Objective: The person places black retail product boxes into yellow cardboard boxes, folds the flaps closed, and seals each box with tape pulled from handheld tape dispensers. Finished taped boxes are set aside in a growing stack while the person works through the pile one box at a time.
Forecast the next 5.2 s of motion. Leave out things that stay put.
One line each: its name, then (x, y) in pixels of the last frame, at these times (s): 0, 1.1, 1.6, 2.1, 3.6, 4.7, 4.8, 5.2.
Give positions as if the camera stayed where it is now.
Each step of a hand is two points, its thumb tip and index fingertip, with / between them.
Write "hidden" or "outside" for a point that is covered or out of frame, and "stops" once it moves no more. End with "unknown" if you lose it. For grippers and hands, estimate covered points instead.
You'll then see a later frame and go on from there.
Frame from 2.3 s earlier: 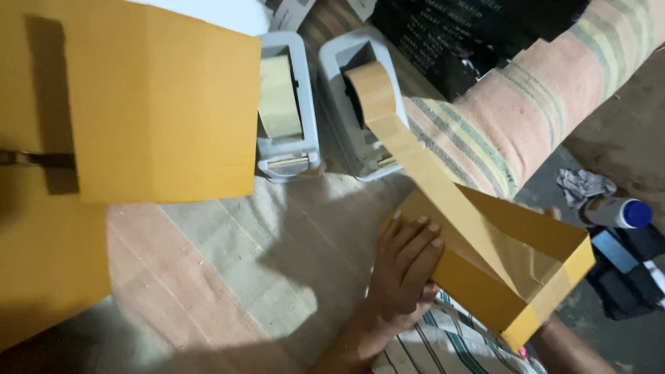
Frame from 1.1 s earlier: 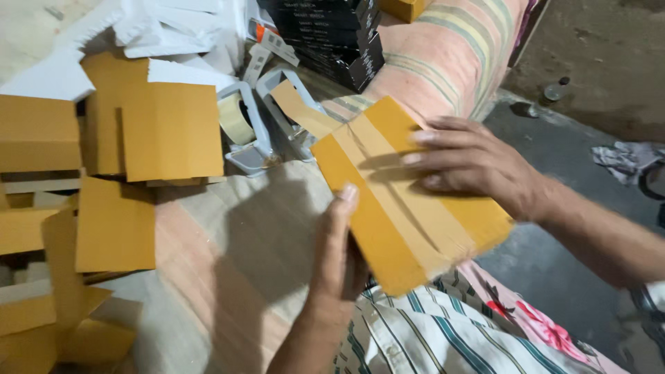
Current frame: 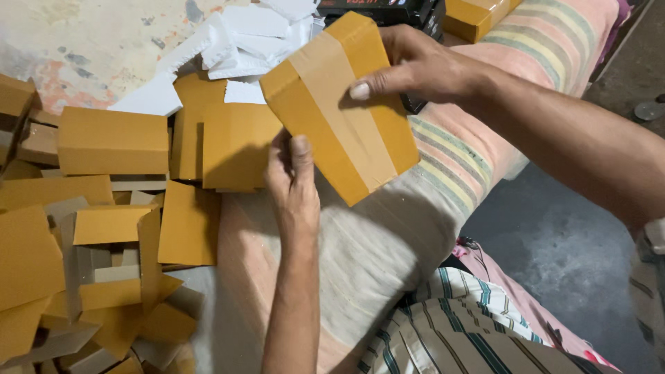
small yellow cardboard box: (339, 108) (442, 232) (440, 238) (432, 226) (445, 243) (436, 238) (431, 235) (409, 227)
left hand: (296, 146)/(299, 129) (438, 248)/(406, 207) (394, 225)/(414, 224) (365, 181)/(394, 185) (410, 217)/(417, 218) (369, 160)/(383, 163) (364, 156)/(378, 156) (338, 147)/(348, 147)
right hand: (357, 95)/(335, 69) (477, 217)/(463, 191) (450, 242)/(451, 213) (435, 222)/(441, 186) (443, 254)/(448, 221) (435, 251)/(442, 218) (432, 247)/(439, 211) (394, 222)/(403, 200)

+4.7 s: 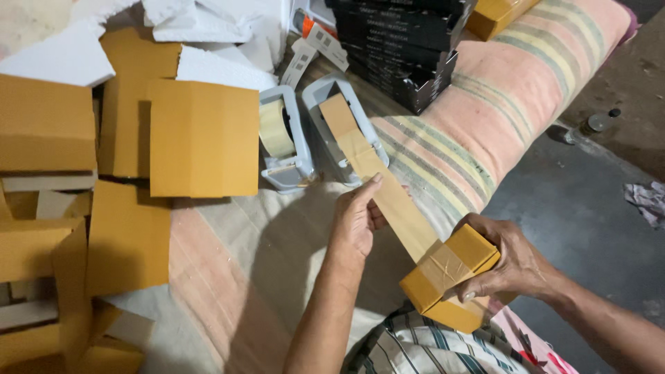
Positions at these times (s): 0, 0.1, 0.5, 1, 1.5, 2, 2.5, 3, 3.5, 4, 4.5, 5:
small yellow cardboard box: (455, 276) (451, 274) (431, 268) (401, 235) (389, 217) (388, 213) (383, 211) (387, 210) (390, 214) (385, 209) (385, 212) (391, 228)
brown packing tape roll: (337, 116) (337, 116) (335, 114) (334, 110) (330, 106) stops
left hand: (378, 177)/(391, 179) (374, 172)/(388, 172) (342, 159)/(352, 158) (340, 150)/(336, 128) (340, 119)/(343, 103) (337, 113)/(341, 100) (339, 116)/(343, 104) (344, 117)/(350, 108) (346, 120)/(350, 112) (343, 121)/(348, 113) (346, 127)/(350, 119) (347, 130)/(350, 124)
right hand: (459, 295)/(458, 249) (457, 292)/(457, 243) (417, 264)/(417, 228) (387, 223)/(398, 189) (377, 197)/(388, 172) (388, 186)/(394, 180) (369, 167)/(373, 177) (361, 170)/(382, 187) (364, 168)/(380, 185) (357, 162)/(378, 186) (359, 165)/(379, 186) (368, 181)/(394, 195)

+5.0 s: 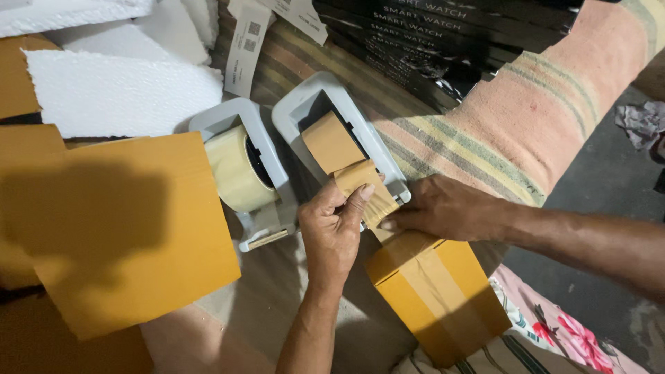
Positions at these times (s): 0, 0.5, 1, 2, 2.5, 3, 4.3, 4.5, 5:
small yellow cardboard box: (437, 293) (455, 313) (509, 367) outside outside outside outside outside outside
brown packing tape roll: (332, 143) (336, 157) (371, 177) (353, 160) (363, 200) stops
left hand: (370, 185)/(371, 168) (374, 195)/(378, 179) (388, 212)/(382, 188) (407, 246)/(393, 221) outside/(481, 355) outside outside outside outside
right hand: (394, 224)/(429, 235) (424, 257)/(430, 246) (474, 304)/(499, 292) (515, 325)/(546, 326) (528, 350)/(533, 345) outside outside outside outside

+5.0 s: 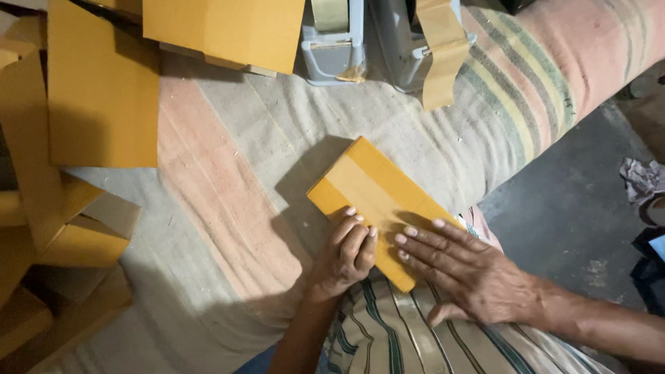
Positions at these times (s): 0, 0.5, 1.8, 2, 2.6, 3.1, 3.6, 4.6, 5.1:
small yellow cardboard box: (382, 210) (351, 169) (353, 175) (354, 177) (382, 177) (378, 179) (390, 179) (369, 167) (367, 182)
left hand: (372, 227)/(372, 230) (360, 214)/(322, 180) (335, 218)/(298, 153) (297, 155)/(277, 127) (324, 215)/(305, 203) (328, 212)/(323, 181) (371, 241)/(335, 175) (339, 189)/(323, 163) (337, 190)/(323, 166)
right hand: (426, 323)/(400, 249) (361, 262)/(339, 165) (444, 272)/(439, 220) (414, 270)/(404, 224) (437, 165)/(443, 128) (391, 186)/(401, 123) (438, 187)/(441, 117) (366, 242)/(365, 158) (338, 185)/(356, 107)

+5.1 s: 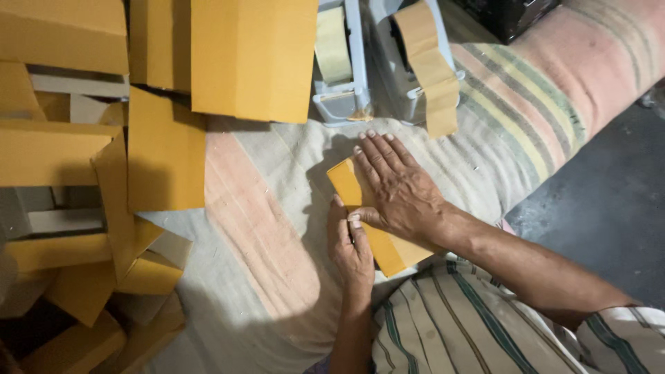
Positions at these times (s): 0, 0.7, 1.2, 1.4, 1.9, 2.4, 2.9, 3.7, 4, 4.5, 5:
small yellow cardboard box: (380, 213) (394, 208) (394, 208) (394, 208) (394, 208) (394, 208) (394, 208) (394, 208) (394, 208) (394, 206) (406, 198)
short strip of brown tape: hidden (446, 107) (436, 99) (448, 121) (454, 122) (447, 136) (404, 149) (350, 156) (347, 156) (359, 158) (388, 175)
left hand: (353, 221)/(340, 201) (375, 184)/(372, 176) (417, 106)/(417, 105) (425, 93)/(426, 107) (451, 81)/(451, 91) (443, 101)/(430, 110) (376, 149)/(375, 146) (334, 175)/(323, 164) (332, 179)/(302, 181) (347, 184)/(329, 172) (378, 201)/(345, 169)
right hand: (351, 218)/(362, 148) (481, 140)/(483, 134) (453, 117)/(460, 123) (454, 124)/(459, 121) (462, 138)/(462, 150) (456, 145)/(458, 157) (437, 150)/(425, 139) (367, 148)/(352, 117) (370, 142)/(370, 108) (398, 147)/(385, 130) (431, 156)/(434, 156)

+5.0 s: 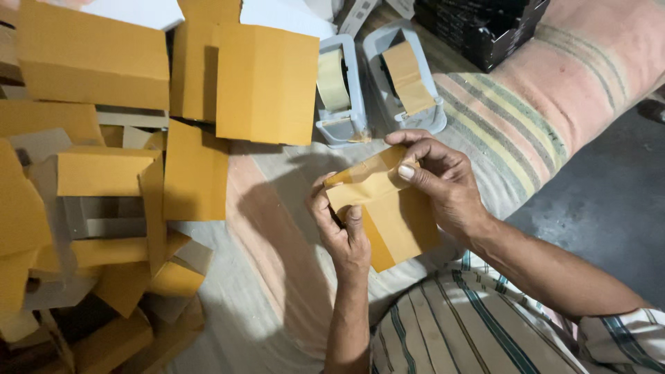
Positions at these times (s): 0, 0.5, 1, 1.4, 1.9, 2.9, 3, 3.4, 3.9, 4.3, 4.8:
small yellow cardboard box: (384, 208) (384, 215) (389, 224) (395, 225) (398, 226) (392, 235) (391, 233) (392, 235) (387, 231) (393, 240) (365, 208)
short strip of brown tape: (368, 188) (365, 200) (373, 214) (380, 216) (396, 222) (393, 242) (392, 237) (389, 233) (392, 233) hidden hidden
left hand: (358, 210)/(333, 184) (349, 228)/(335, 197) (349, 228)/(342, 219) (345, 224)/(345, 233) (362, 229)/(323, 219) (341, 288)/(353, 222) (340, 291)/(353, 223) (336, 285)/(353, 223) (353, 298)/(357, 227) (414, 281)/(340, 244) (338, 251)/(328, 212)
right hand: (401, 171)/(405, 172) (397, 183)/(401, 182) (405, 190)/(407, 189) (412, 195)/(414, 197) (416, 199)/(427, 194) (417, 290)/(406, 175) (406, 267)/(404, 173) (413, 231)/(398, 186) (387, 258)/(408, 163) (430, 235)/(402, 176) (327, 247)/(336, 202)

